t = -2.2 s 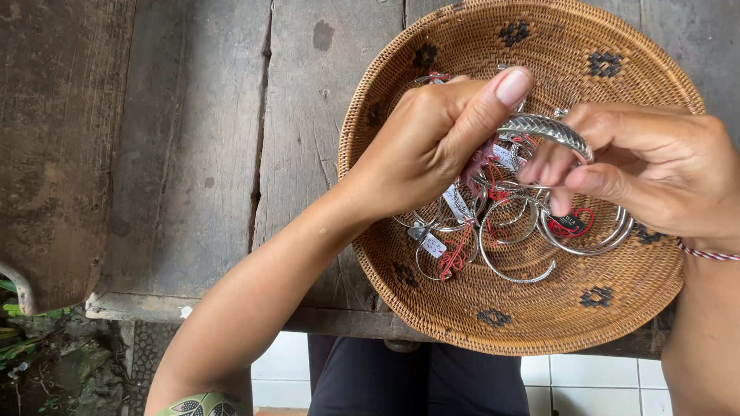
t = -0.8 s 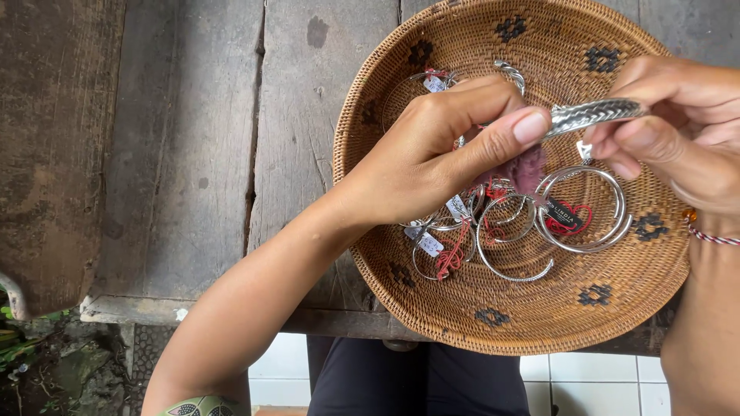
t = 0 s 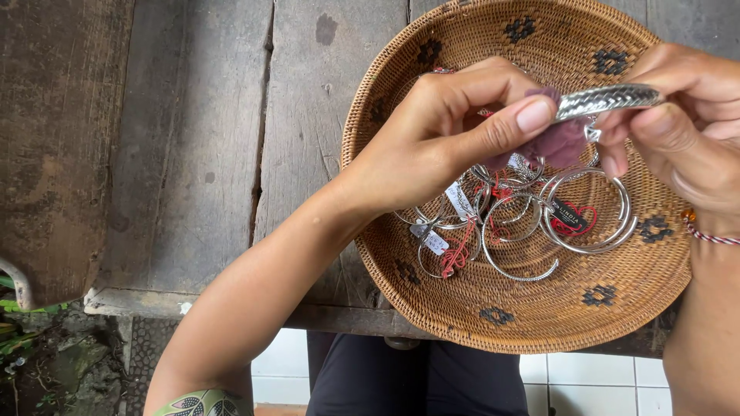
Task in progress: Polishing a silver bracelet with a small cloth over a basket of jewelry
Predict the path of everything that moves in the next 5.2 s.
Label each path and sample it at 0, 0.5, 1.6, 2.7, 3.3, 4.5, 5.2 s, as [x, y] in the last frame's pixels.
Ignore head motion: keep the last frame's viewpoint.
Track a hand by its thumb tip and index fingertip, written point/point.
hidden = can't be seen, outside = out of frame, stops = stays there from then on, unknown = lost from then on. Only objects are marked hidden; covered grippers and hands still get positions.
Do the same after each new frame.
wide patterned silver bracelet: [605, 101] [550, 150] [591, 120] [560, 119] [562, 124] [598, 159] [622, 167]
small purple polishing cloth: [550, 139] [522, 172] [555, 150] [535, 148] [537, 146] [571, 181] [575, 208]
left hand: [540, 111]/[537, 145] [558, 169]/[514, 190] [547, 143]/[572, 152] [545, 155]/[530, 157] [554, 166]/[524, 160] [598, 194]/[600, 173] [621, 212]/[578, 209]
right hand: [647, 115]/[619, 111] [542, 178]/[536, 168] [622, 122]/[595, 112] [554, 107]/[555, 90] [561, 106]/[560, 111] [624, 154]/[609, 148] [581, 109]/[550, 110]

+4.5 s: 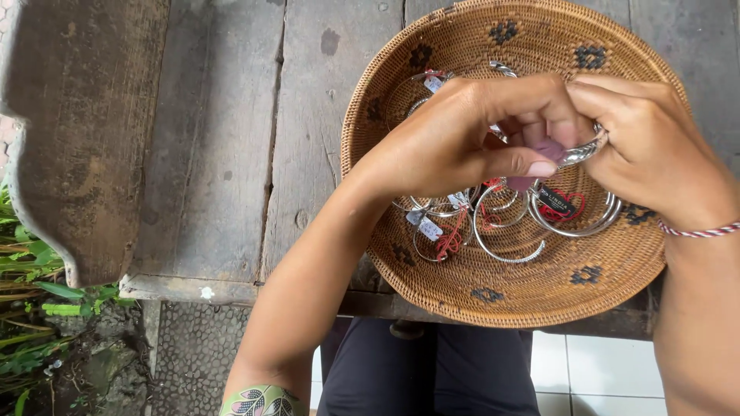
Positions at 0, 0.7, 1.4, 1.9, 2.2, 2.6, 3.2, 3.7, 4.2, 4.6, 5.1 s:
wide patterned silver bracelet: [584, 149] [601, 154] [603, 151] [595, 115] [631, 92] [637, 106] [594, 147] [618, 137] [606, 123] [582, 134] [586, 125]
small purple polishing cloth: [536, 159] [539, 182] [547, 180] [539, 79] [535, 104] [535, 113] [533, 110] [540, 104] [531, 78] [517, 103] [522, 114]
left hand: [562, 170]/[560, 151] [573, 181]/[545, 185] [576, 187]/[549, 191] [527, 74]/[550, 43] [521, 128]/[580, 59] [560, 130]/[565, 119] [550, 114]/[551, 113] [559, 118]/[565, 105] [561, 99]/[551, 70] [526, 104]/[527, 99] [531, 110]/[506, 108]
right hand: [609, 144]/[593, 138] [558, 101]/[534, 104] [565, 110]/[548, 117] [589, 87]/[560, 94] [598, 73]/[583, 88] [579, 89]/[563, 97] [571, 92]/[547, 82] [586, 86]/[565, 84] [567, 89]/[556, 76] [546, 133]/[557, 59] [539, 141]/[554, 61]

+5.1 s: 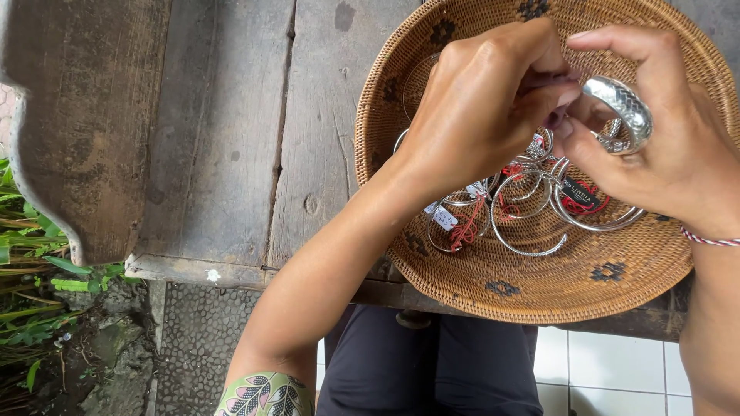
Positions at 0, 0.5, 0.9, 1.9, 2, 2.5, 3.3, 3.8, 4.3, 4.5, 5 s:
wide patterned silver bracelet: [620, 110] [619, 94] [662, 78] [606, 76] [604, 76] [625, 54] [641, 63] [618, 69] [629, 55] [620, 70] [596, 83]
small purple polishing cloth: [553, 95] [560, 76] [597, 98] [581, 61] [583, 69] [604, 45] [628, 104] [594, 112] [615, 108] [591, 130] [595, 151]
left hand: [563, 91]/[536, 88] [583, 70]/[564, 91] [604, 113]/[607, 88] [584, 39]/[606, 56] [586, 56]/[618, 30] [586, 78]/[607, 19] [623, 127]/[610, 125] [630, 114]/[573, 126] [632, 118]/[595, 135] [637, 133]/[565, 124] [636, 117]/[567, 160]
right hand: [566, 126]/[589, 38] [645, 51]/[621, 18] [680, 33]/[644, 23] [542, 140]/[618, 1] [545, 144]/outside [553, 117]/[632, 14] [576, 135]/[638, 24] [549, 156]/[586, 24] [578, 134]/outside [554, 146]/[608, 3] [554, 170]/[561, 54]

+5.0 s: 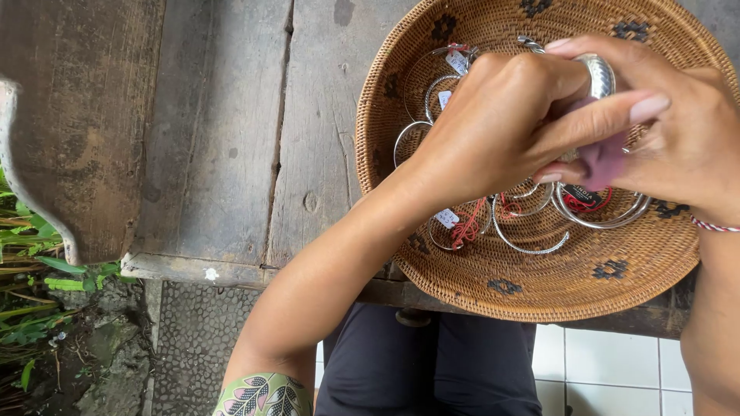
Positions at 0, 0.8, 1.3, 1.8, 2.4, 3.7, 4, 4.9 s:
wide patterned silver bracelet: [599, 81] [595, 83] [588, 99] [594, 84] [588, 84] [593, 85] [578, 111] [568, 105]
small purple polishing cloth: [601, 150] [601, 155] [607, 145] [600, 151] [592, 144] [574, 165] [612, 128] [574, 141]
left hand: [645, 116]/[571, 160] [638, 126]/[570, 158] [627, 96]/[603, 161] [626, 110]/[566, 151] [632, 129]/[556, 116] [627, 132]/[570, 145] [613, 86]/[561, 128] [587, 99]/[533, 111]
right hand: [555, 169]/[563, 52] [545, 155]/[570, 56] [535, 165]/[567, 58] [534, 159]/[571, 51] [534, 150]/[584, 56] [577, 130]/[577, 42] [544, 163]/[571, 58] [537, 178]/[566, 59]

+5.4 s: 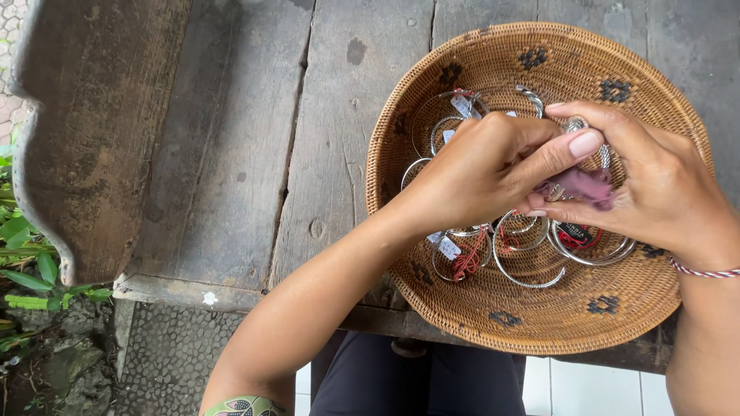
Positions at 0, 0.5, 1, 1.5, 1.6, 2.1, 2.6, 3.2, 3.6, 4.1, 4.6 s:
wide patterned silver bracelet: [570, 144] [581, 141] [574, 150] [563, 156] [565, 158] [573, 164] [570, 166] [566, 165] [565, 159] [558, 185] [557, 198]
small purple polishing cloth: [582, 186] [580, 191] [568, 200] [581, 208] [586, 206] [589, 187] [587, 197] [591, 199] [579, 176] [582, 171] [593, 184]
left hand: [592, 147]/[598, 191] [579, 176]/[556, 200] [560, 186]/[539, 194] [581, 182]/[527, 191] [589, 177]/[528, 196] [592, 204]/[531, 196] [574, 222]/[533, 192] [579, 219]/[532, 196] [585, 199]/[527, 208] [591, 178]/[534, 204] [598, 163]/[523, 205]
right hand: [542, 209]/[560, 109] [558, 206]/[571, 103] [548, 211]/[568, 113] [545, 217]/[558, 130] [536, 232]/[555, 138] [535, 222]/[565, 142] [554, 199]/[571, 138] [545, 211]/[561, 133] [532, 221]/[552, 137] [528, 226]/[551, 142] [523, 246]/[553, 147]

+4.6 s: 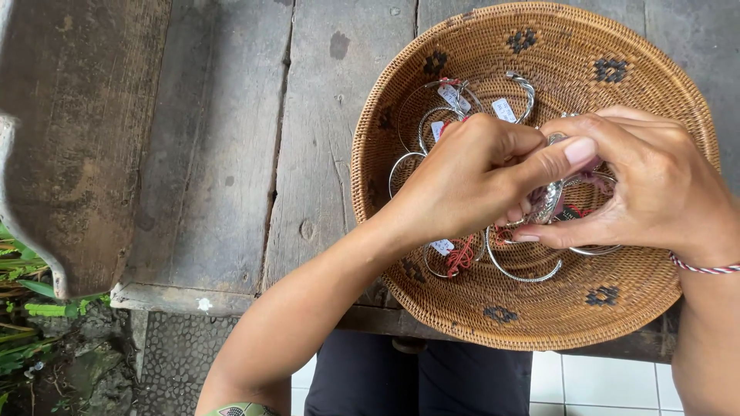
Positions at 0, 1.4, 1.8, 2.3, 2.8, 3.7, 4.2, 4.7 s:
wide patterned silver bracelet: [552, 187] [556, 158] [538, 192] [556, 150] [558, 153] [548, 189] stops
small purple polishing cloth: [582, 173] [583, 185] [562, 184] [575, 162] [582, 175] [575, 183] [572, 185] [569, 188]
left hand: [585, 150]/[511, 198] [573, 210]/[516, 193] [576, 154]/[532, 207] [584, 178]/[525, 185] [586, 202]/[527, 185] [589, 164]/[550, 196] [586, 164]/[566, 192] [586, 161]/[554, 199]
right hand: [519, 238]/[545, 134] [524, 207]/[547, 131] [504, 226]/[535, 137] [515, 204]/[547, 122] [529, 185]/[555, 125] [505, 223]/[550, 124] [509, 223]/[547, 128] [513, 221]/[546, 130]

